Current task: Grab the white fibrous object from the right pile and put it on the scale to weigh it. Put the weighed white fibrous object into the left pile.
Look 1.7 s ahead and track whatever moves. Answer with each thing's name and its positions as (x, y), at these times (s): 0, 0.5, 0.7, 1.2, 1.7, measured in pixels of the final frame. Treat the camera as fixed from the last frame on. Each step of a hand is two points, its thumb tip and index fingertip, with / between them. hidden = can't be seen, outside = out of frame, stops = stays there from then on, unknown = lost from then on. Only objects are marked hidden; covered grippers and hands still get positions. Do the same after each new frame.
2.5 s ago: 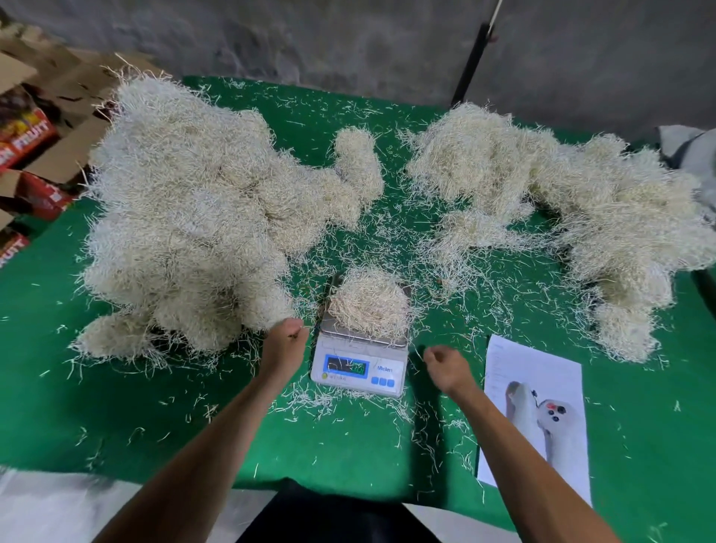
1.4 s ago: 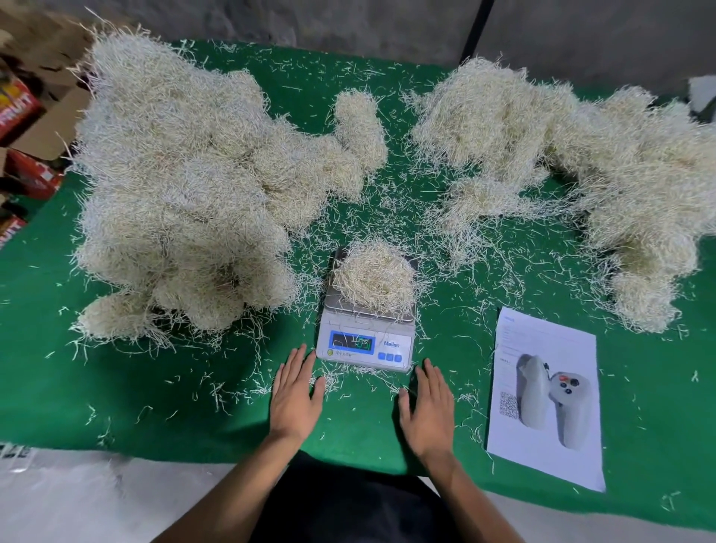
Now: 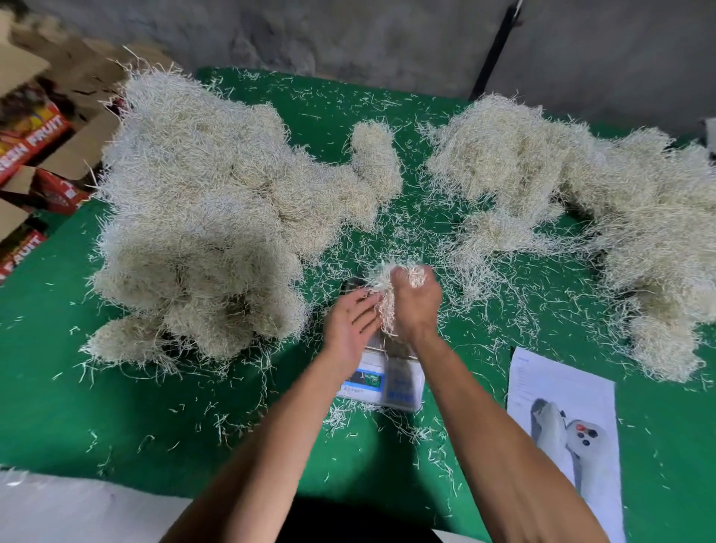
white fibrous bundle: (392, 293) (350, 265) (324, 270) (337, 238) (354, 196)
left hand: (361, 299)/(372, 296) (359, 257)/(380, 264) (323, 272)/(341, 272) (334, 215)/(349, 226) (319, 218)/(347, 230)
right hand: (391, 267)/(418, 263) (351, 229)/(354, 213) (306, 247)/(299, 232) (333, 234)/(332, 220) (375, 173)/(367, 194)

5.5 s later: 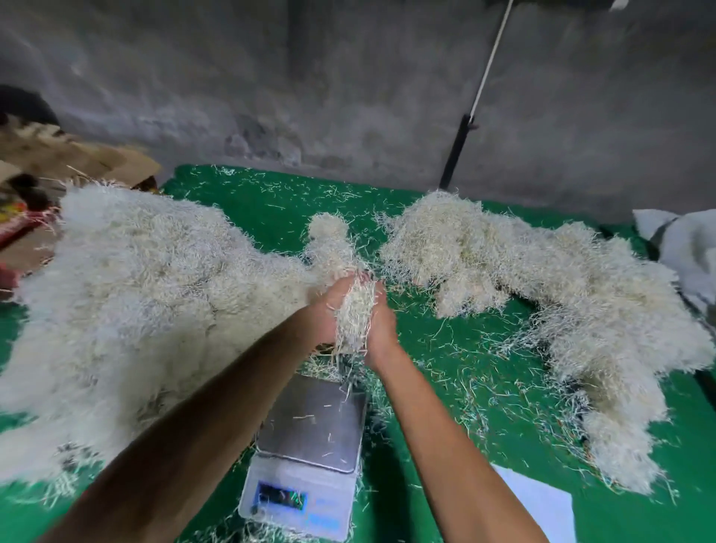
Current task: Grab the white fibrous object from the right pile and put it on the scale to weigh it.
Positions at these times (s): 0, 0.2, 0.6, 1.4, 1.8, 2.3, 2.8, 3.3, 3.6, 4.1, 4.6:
white fibrous bundle: (355, 313) (326, 308) (315, 347) (317, 386) (312, 405) (312, 405) (312, 405) (312, 405) (313, 389) (323, 365) (297, 370)
left hand: (342, 303)/(333, 285) (313, 282)/(326, 297) (314, 343)/(300, 343) (277, 383)/(266, 378) (225, 406)/(231, 419) (228, 517)/(223, 475) (231, 520)/(227, 473) (235, 396)/(221, 376) (309, 365)/(290, 369) (331, 334)/(303, 316) (280, 348)/(285, 347)
right hand: (370, 285)/(350, 293) (326, 297)/(330, 307) (337, 329)/(331, 334) (361, 383)/(354, 375) (381, 471)/(386, 465) (366, 514)/(383, 478) (362, 521)/(377, 483) (367, 418)/(362, 423) (313, 390)/(325, 377) (337, 309)/(342, 315) (415, 295)/(406, 307)

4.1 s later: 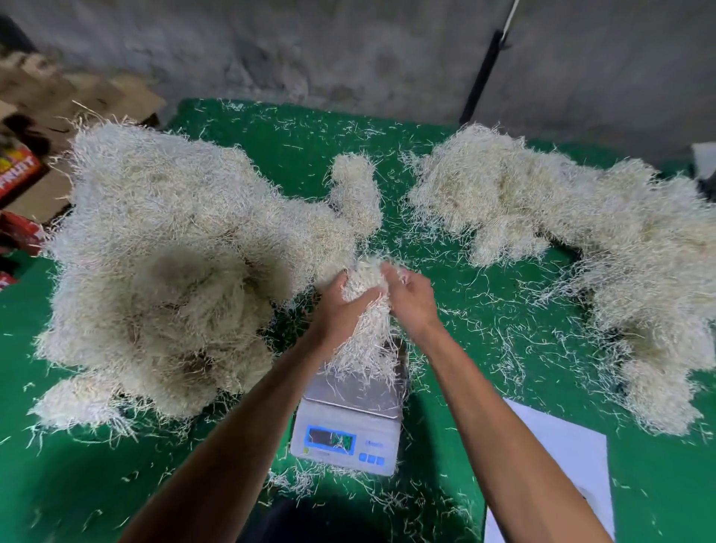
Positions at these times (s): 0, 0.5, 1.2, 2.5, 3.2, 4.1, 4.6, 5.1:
white fibrous bundle: (367, 319) (341, 324) (361, 318) (357, 365) (357, 368) (357, 368) (351, 348) (338, 315)
left hand: (381, 289)/(345, 269) (325, 303)/(330, 301) (357, 281)/(351, 293) (344, 364)/(327, 338) (280, 452)/(275, 414) (273, 401)/(279, 408) (366, 333)/(325, 324) (341, 300)/(340, 309)
right hand: (386, 262)/(387, 268) (465, 245)/(453, 259) (434, 242)/(432, 253) (385, 361)/(389, 344) (417, 459)/(430, 428) (426, 406)/(418, 411) (369, 341)/(369, 352) (465, 276)/(461, 272)

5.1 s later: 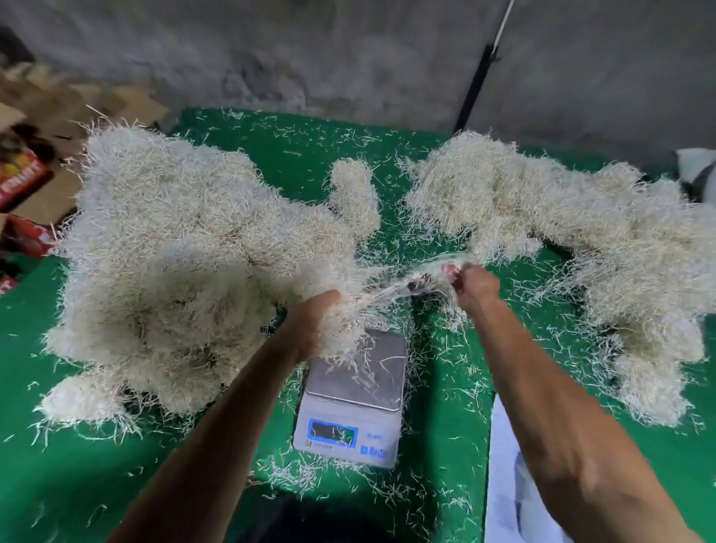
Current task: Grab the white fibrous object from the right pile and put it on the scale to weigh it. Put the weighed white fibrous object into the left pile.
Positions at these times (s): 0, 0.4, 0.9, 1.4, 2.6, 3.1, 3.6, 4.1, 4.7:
white fibrous bundle: (339, 311) (326, 311) (355, 337) (367, 350) (367, 350) (367, 350) (356, 343) (337, 316) (314, 282)
left hand: (342, 294)/(341, 304) (333, 306)/(333, 311) (348, 327)/(322, 313) (284, 431)/(291, 404) (277, 456)/(286, 406) (281, 440)/(289, 407) (330, 347)/(332, 337) (334, 295)/(343, 308) (320, 282)/(308, 262)
right hand: (461, 272)/(457, 270) (451, 289)/(452, 296) (386, 318)/(401, 316) (417, 444)/(435, 418) (408, 456)/(429, 431) (418, 437)/(425, 430) (357, 333)/(376, 316) (346, 294)/(339, 305) (294, 286)/(294, 275)

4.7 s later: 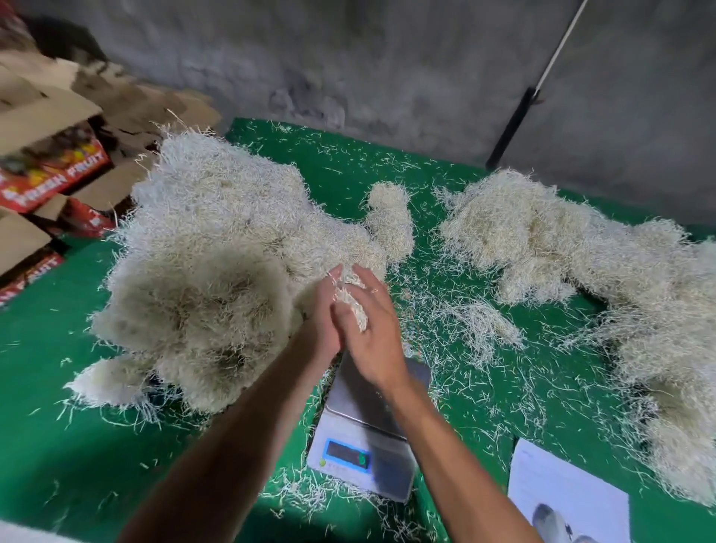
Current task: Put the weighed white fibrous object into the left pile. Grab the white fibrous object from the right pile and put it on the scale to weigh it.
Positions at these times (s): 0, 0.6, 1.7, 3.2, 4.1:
white fibrous bundle: (350, 300) (341, 269) (374, 253) (399, 277) (399, 277)
white fibrous bundle: (535, 280) (535, 280) (535, 280) (535, 278) (470, 315)
left hand: (360, 301)/(348, 279) (340, 276)/(345, 267) (354, 253)/(360, 254) (465, 292)/(469, 285) (492, 273)/(479, 295)
right hand: (338, 303)/(337, 292) (326, 267)/(323, 250) (381, 235)/(394, 214) (494, 292)/(513, 274) (493, 272)/(481, 278)

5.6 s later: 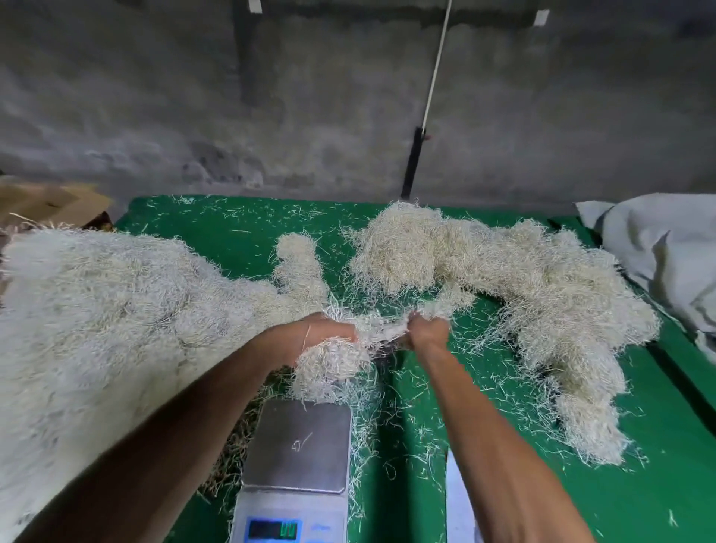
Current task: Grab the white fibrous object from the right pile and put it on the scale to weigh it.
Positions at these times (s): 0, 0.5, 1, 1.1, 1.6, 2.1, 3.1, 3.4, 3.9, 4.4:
white fibrous bundle: (332, 360) (300, 322) (333, 316) (327, 330) (299, 325) (302, 356) (299, 437) (311, 435) stops
small white fibrous tuft: hidden (430, 329) (377, 389) stops
left hand: (353, 344)/(353, 332) (287, 325)/(284, 293) (344, 299)/(330, 292) (360, 317)/(328, 305) (289, 295)/(279, 311) (294, 314)/(300, 326) (241, 452)/(234, 439) (237, 483)/(227, 506) outside/(228, 519) outside/(228, 532)
right hand: (408, 317)/(408, 325) (434, 330)/(425, 347) (367, 331)/(355, 330) (363, 336)/(367, 343) (366, 300)/(366, 323) (286, 367)/(313, 329) (336, 422)/(340, 405) (368, 485)/(365, 473) outside/(359, 511) outside/(358, 521)

